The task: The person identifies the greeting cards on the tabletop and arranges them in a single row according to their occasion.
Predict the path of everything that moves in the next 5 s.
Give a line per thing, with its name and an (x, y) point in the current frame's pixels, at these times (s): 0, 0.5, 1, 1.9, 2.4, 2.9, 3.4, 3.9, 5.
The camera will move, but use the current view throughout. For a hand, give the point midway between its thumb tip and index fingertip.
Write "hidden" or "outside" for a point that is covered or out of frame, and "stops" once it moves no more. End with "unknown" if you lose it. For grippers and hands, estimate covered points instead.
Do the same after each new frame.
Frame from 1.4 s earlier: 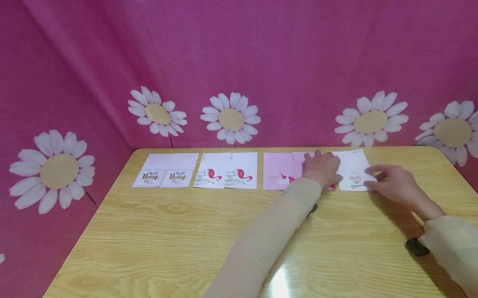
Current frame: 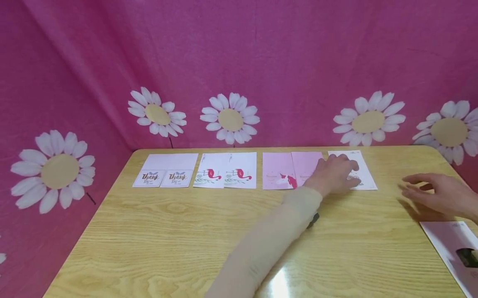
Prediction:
white greeting card with diamond design: (457, 252) (438, 253) (421, 253) (388, 248) (384, 243) (387, 220) (390, 194) (391, 183) (405, 168)
left hand: (358, 174) (380, 199) (373, 207) (366, 218) (369, 208) (368, 188) (364, 171) (362, 161) (364, 173)

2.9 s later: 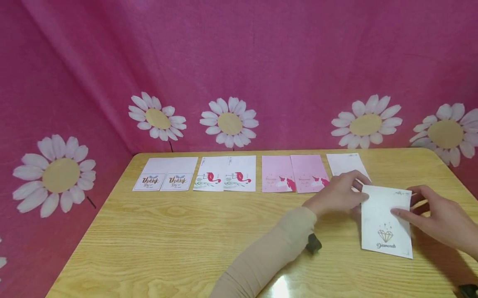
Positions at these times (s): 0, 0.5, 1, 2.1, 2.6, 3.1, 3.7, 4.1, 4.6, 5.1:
white greeting card with diamond design: (386, 221) (388, 196) (389, 184) (403, 170) (397, 168) (388, 170) (389, 172) (387, 172) stops
left hand: (366, 189) (362, 173) (360, 163) (362, 175) (360, 181) (362, 178) stops
right hand: (393, 201) (398, 197) (401, 187) (420, 176) (410, 173) (403, 173) (407, 176) (404, 177) (400, 179) (388, 177)

